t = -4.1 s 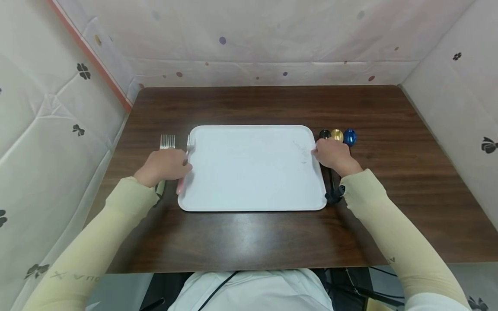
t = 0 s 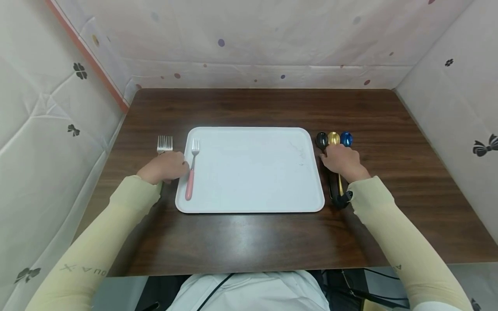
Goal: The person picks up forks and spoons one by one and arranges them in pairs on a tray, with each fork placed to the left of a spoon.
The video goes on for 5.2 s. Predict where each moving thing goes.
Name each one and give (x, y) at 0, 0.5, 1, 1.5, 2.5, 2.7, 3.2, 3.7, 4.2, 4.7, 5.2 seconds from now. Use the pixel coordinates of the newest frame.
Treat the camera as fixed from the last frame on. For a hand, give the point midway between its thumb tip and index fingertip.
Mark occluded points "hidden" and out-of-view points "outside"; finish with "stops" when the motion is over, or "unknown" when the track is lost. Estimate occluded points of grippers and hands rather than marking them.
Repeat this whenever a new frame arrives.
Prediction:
black spoon: (326, 166) (326, 165) (326, 165) (326, 162) (310, 163) (307, 163) (301, 164) (296, 163) (291, 163) (287, 161) (280, 159)
right hand: (329, 162) (330, 162) (329, 161) (328, 158) (313, 158) (310, 158) (305, 159) (298, 158) (293, 156) (289, 155) (281, 153)

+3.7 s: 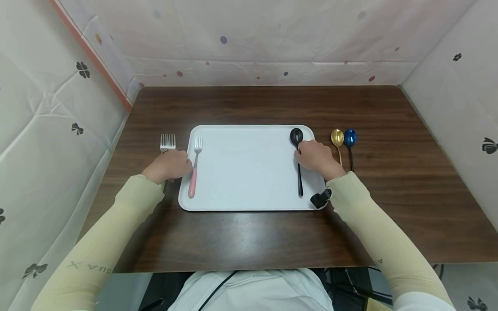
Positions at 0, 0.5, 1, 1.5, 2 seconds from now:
black spoon: (299, 162) (294, 161) (290, 159) (283, 158) (278, 156)
right hand: (301, 156) (296, 155) (292, 153) (284, 151) (280, 150)

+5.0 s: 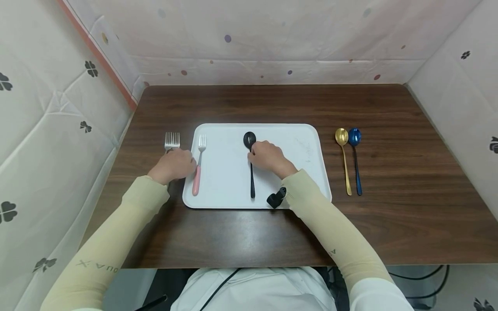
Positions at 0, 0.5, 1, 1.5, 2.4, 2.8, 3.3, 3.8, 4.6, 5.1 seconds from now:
black spoon: (251, 164) (248, 164) (244, 165) (239, 164) (232, 164) (231, 165) (228, 166) (226, 166) (222, 167) (218, 166)
right hand: (255, 158) (252, 158) (247, 158) (243, 158) (236, 158) (234, 158) (232, 159) (230, 160) (225, 160) (221, 159)

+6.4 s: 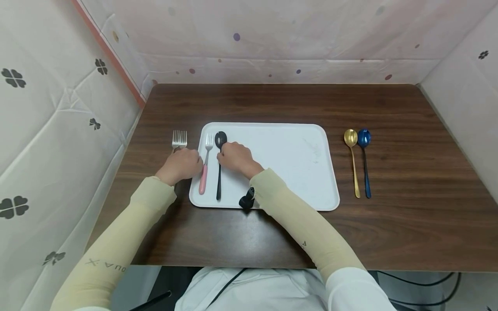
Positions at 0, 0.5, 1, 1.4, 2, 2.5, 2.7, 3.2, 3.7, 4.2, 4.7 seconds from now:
right hand: (223, 158) (223, 158) (225, 156) (229, 154) (243, 151) (261, 146) (266, 144) (273, 144) (289, 141) (309, 139) unknown

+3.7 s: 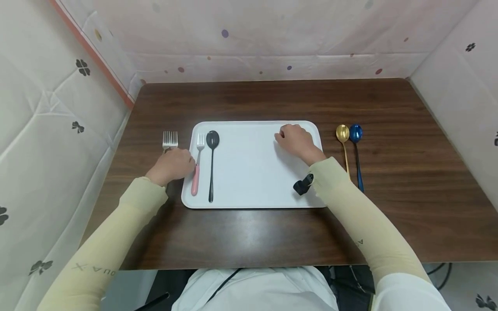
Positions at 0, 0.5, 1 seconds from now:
right hand: (281, 139) (301, 137) unknown

